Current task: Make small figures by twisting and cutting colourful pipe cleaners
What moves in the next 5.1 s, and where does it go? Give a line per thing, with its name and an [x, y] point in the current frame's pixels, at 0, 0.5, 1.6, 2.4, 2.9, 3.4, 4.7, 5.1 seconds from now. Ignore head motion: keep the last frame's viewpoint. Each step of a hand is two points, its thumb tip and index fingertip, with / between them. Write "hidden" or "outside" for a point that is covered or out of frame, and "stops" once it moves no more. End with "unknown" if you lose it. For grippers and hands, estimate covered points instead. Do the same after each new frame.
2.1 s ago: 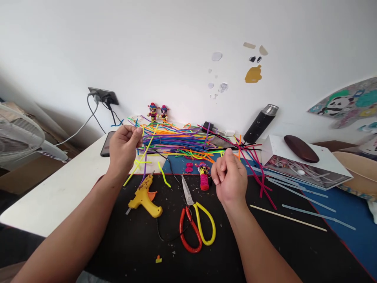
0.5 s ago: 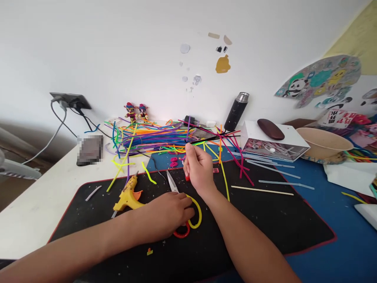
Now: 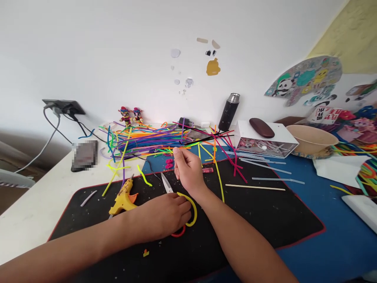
red and yellow handled scissors: [174, 201] [169, 172] [161, 159] [200, 145] [171, 165] [169, 168] [166, 168] [177, 160]
left hand: [181, 219]/[183, 219] [170, 190]/[175, 190] [153, 184]/[161, 185] [109, 146]/[110, 140] [155, 189]/[160, 176] [152, 197]/[156, 186] [96, 175]/[94, 182] [130, 157]/[132, 160]
right hand: [174, 148]/[178, 167] [175, 145]/[180, 164] [156, 161]/[160, 162] [194, 133]/[188, 142] [153, 170]/[161, 178] [151, 166]/[159, 174] [150, 166]/[159, 172] [167, 151]/[170, 164]

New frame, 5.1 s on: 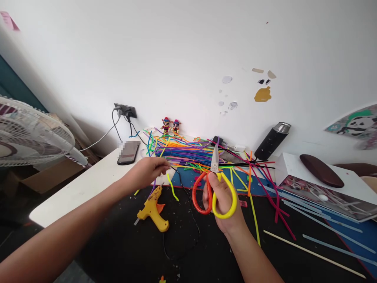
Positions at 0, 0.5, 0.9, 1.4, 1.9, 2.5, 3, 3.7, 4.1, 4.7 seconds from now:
red and yellow handled scissors: [214, 182] [224, 178] [222, 180] [212, 185] [197, 194] [187, 198] [190, 223] [193, 258] [196, 264] [201, 259]
left hand: [169, 166]/[169, 169] [179, 166]/[174, 167] [184, 170]/[184, 173] [192, 168]/[191, 170] [189, 203]/[190, 192] [170, 202]/[172, 190] unknown
right hand: [210, 172]/[207, 185] [227, 165]/[218, 188] [223, 167]/[216, 192] [207, 175]/[206, 191] [181, 193]/[190, 194] [176, 206]/[178, 207] [224, 168]/[216, 178] [215, 172]/[210, 183] [208, 176]/[204, 188] [197, 183]/[195, 192]

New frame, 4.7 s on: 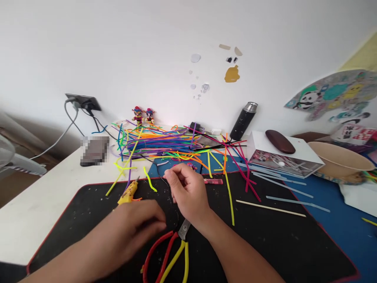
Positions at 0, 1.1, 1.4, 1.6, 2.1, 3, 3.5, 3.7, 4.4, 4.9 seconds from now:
short purple pipe cleaner: hidden hidden hidden hidden hidden hidden hidden hidden [155, 99] [170, 136]
left hand: [162, 219]/[161, 228] [165, 175]/[160, 196] [167, 174]/[165, 189] [166, 176]/[163, 192] [170, 170]/[166, 185] [173, 134]/[178, 135] [176, 136]/[177, 139] [177, 135]/[178, 137] [160, 111]/[161, 111] [168, 146]/[171, 148]
right hand: [166, 171]/[167, 181] [165, 171]/[164, 182] [166, 171]/[163, 179] [165, 171]/[162, 181] [169, 168]/[166, 174] [153, 182]/[147, 191] [140, 201]/[135, 208] [139, 202]/[136, 208] [139, 207]/[138, 211] [140, 209]/[141, 211]

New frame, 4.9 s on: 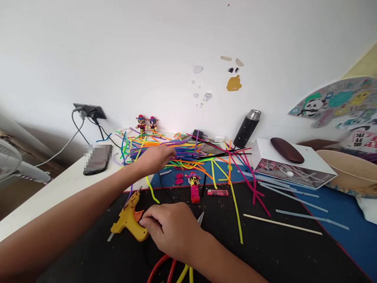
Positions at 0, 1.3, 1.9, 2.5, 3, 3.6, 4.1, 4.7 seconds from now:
left hand: [172, 156]/[175, 157] [178, 145]/[179, 145] [178, 164]/[181, 159] [179, 158]/[181, 152] [177, 160]/[182, 157] [168, 149]/[169, 150] [173, 145]/[173, 142] [168, 119]/[165, 119]
right hand: [143, 223]/[144, 226] [142, 230]/[149, 229] [141, 238]/[152, 231] [142, 245]/[153, 232] [138, 244]/[151, 232] [143, 246]/[152, 233] [144, 246]/[153, 232] [143, 241]/[152, 233]

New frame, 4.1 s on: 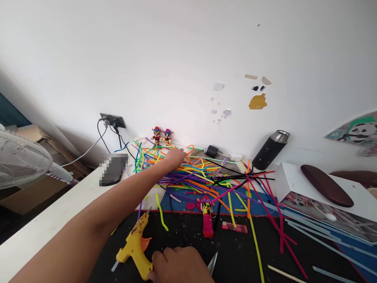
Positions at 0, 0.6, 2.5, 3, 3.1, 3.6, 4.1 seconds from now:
left hand: [185, 160]/[185, 157] [182, 135]/[179, 134] [270, 198]/[278, 186] [153, 151]/[153, 147] [153, 156]/[154, 151] [168, 170]/[167, 170] [164, 165]/[168, 161]
right hand: [147, 281]/[158, 264] [147, 278]/[156, 268] [135, 280]/[141, 273] [139, 279]/[150, 278] [142, 277]/[152, 278] [142, 269]/[152, 271] [147, 272]/[155, 268]

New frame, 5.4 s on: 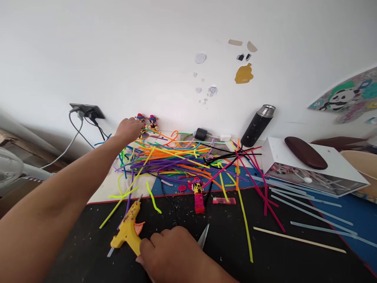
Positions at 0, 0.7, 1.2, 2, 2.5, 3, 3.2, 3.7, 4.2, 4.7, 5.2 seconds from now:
long green pipe cleaner: hidden [123, 115] [147, 188] [127, 202] [133, 205] [134, 205] [135, 205] [137, 204] [137, 204] [138, 205] [127, 176]
left hand: [139, 130]/[142, 130] [120, 102]/[120, 100] [164, 181]/[165, 182] [151, 190]/[148, 191] [156, 193]/[152, 197] [157, 193]/[153, 196] [158, 193]/[155, 196] [159, 193]/[155, 195] [159, 193]/[155, 195] [160, 194]/[156, 196] [146, 156]/[139, 165]
right hand: [135, 263]/[148, 253] [143, 246]/[151, 244] [138, 246]/[147, 242] [128, 263]/[143, 254] [128, 266]/[143, 259] [130, 265]/[142, 257] [130, 265]/[143, 257] [131, 266]/[143, 258] [132, 265]/[144, 260] [132, 267]/[144, 262] [134, 251]/[145, 246]

